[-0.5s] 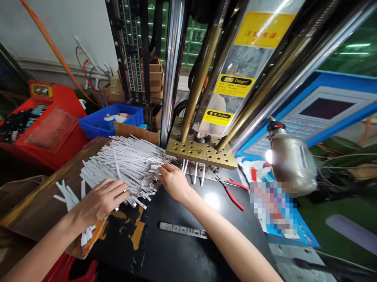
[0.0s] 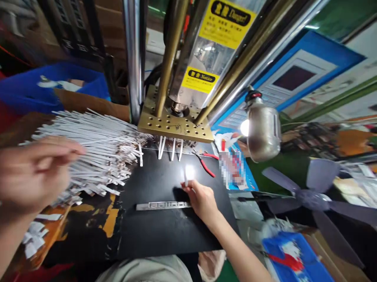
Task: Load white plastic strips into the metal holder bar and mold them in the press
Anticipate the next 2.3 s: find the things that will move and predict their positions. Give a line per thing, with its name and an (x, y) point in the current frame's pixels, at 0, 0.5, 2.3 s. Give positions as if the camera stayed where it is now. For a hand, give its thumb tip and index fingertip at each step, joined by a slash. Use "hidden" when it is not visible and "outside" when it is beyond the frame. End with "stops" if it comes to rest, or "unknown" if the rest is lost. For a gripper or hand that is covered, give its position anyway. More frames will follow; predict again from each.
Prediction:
white plastic strip: (186, 176) (217, 242) (186, 244)
right hand: (186, 186)/(182, 189) (179, 209)/(177, 211) (186, 203)/(181, 206)

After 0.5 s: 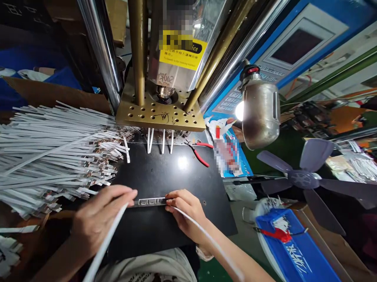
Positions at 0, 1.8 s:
white plastic strip: (209, 237) (176, 243)
right hand: (168, 205)/(167, 208) (176, 199)/(170, 202)

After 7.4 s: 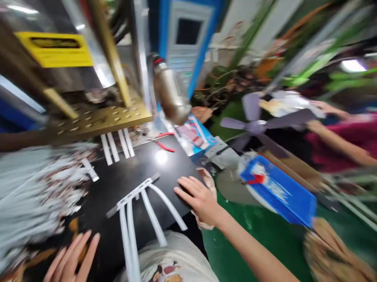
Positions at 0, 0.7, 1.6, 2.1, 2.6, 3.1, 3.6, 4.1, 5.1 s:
metal holder bar: (134, 194) (138, 199) (128, 206) (132, 211) (132, 211) (135, 208) (134, 208) (135, 206) (123, 212)
white plastic runner scrap: (135, 193) (119, 188) hidden hidden hidden hidden hidden hidden hidden
bunch of four molded white strips: (144, 223) (143, 237) (137, 240) (2, 263) outside outside outside outside hidden
white plastic strip: hidden hidden hidden hidden (102, 187) (169, 226) (147, 240) (141, 236) (138, 246)
white plastic strip: hidden hidden hidden hidden hidden outside (137, 250) (126, 252) (121, 257)
right hand: (186, 202)/(174, 193) (126, 167)/(123, 174) (142, 205)/(128, 208) (85, 191)/(91, 189) (125, 187)/(132, 193) (144, 207)/(137, 211) (139, 207)/(135, 210) (134, 197)/(127, 208) (143, 200)/(139, 204)

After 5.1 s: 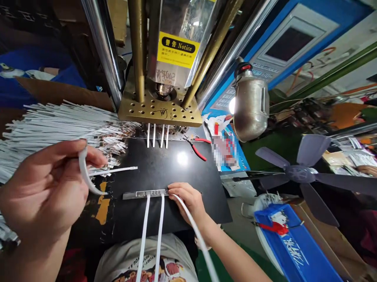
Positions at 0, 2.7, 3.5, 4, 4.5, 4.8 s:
metal holder bar: (147, 193) (159, 142) hidden hidden hidden hidden
white plastic strip: (160, 235) (157, 180) (161, 130) stops
white plastic strip: (144, 237) (141, 172) (154, 131) stops
white plastic strip: (197, 233) (183, 183) (171, 131) stops
white plastic strip: (86, 174) (136, 176) (150, 130) stops
left hand: (95, 161)/(81, 143) (134, 140)/(139, 139) unknown
right hand: (173, 194)/(168, 196) (183, 153)/(177, 140) (178, 100)/(172, 101) (171, 112)/(164, 107) (204, 217)/(197, 202) (208, 212)/(195, 199)

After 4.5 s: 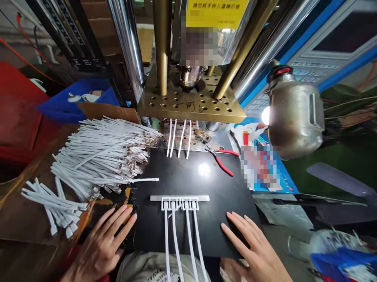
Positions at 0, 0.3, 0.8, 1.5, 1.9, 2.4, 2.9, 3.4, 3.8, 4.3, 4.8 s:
metal holder bar: (180, 198) (180, 198) (180, 198) (180, 196) (178, 193) (187, 199) (198, 200) (158, 208) (154, 211) (154, 211) (175, 203)
white plastic runner scrap: (179, 207) (179, 207) (179, 207) (179, 207) (177, 199) (247, 196) hidden hidden hidden hidden hidden
white plastic strip: (191, 243) (191, 243) (191, 243) (194, 248) (197, 236) (187, 248) (197, 249) hidden hidden hidden hidden
white plastic strip: (176, 244) (176, 244) (176, 244) (178, 248) (178, 205) (166, 236) (179, 245) hidden hidden hidden hidden
white plastic strip: (199, 243) (199, 243) (199, 243) (204, 250) (209, 227) (205, 259) (212, 253) hidden hidden hidden hidden
white plastic strip: (167, 244) (167, 244) (167, 244) (169, 247) (163, 220) (160, 233) (169, 243) hidden hidden hidden hidden
white plastic strip: (138, 180) (138, 180) (138, 180) (138, 180) (138, 180) (138, 180) (138, 180) (138, 180) (138, 180) (217, 215) (212, 228)
left hand: (122, 239)/(137, 217) (116, 233)/(137, 214) (117, 235)/(136, 215) (154, 201)/(162, 192) (158, 195)/(162, 195) (160, 201)/(163, 195) (167, 206)/(179, 198) (169, 191)/(172, 194) (53, 204)/(53, 211) (123, 187)/(130, 185) (116, 171)/(119, 160)
right hand: (232, 247)/(222, 225) (236, 240)/(220, 222) (238, 240)/(219, 220) (205, 197)/(194, 191) (195, 191)/(187, 193) (251, 182)/(244, 179) (229, 217)/(222, 204) (171, 194)/(169, 203) (158, 176)/(158, 179) (213, 198)/(206, 194) (191, 207)/(186, 207)

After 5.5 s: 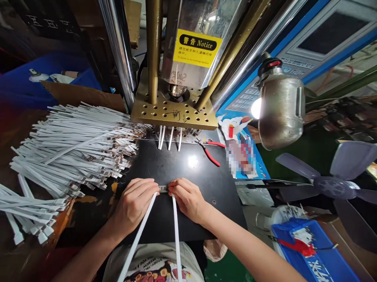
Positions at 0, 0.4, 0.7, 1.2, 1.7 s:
metal holder bar: (163, 189) (166, 191) (158, 191) (158, 191) (155, 189)
white plastic strip: (138, 237) (152, 239) (151, 235) stops
white plastic strip: hidden hidden hidden (173, 155) (191, 207)
left hand: (155, 192)/(161, 191) (155, 192)/(159, 194) (117, 175)/(122, 172) (129, 169)/(130, 171) (108, 170)/(111, 156)
right hand: (172, 191)/(168, 194) (170, 179)/(160, 186) (131, 153)/(133, 152) (191, 176)/(186, 179) (180, 190)/(174, 192)

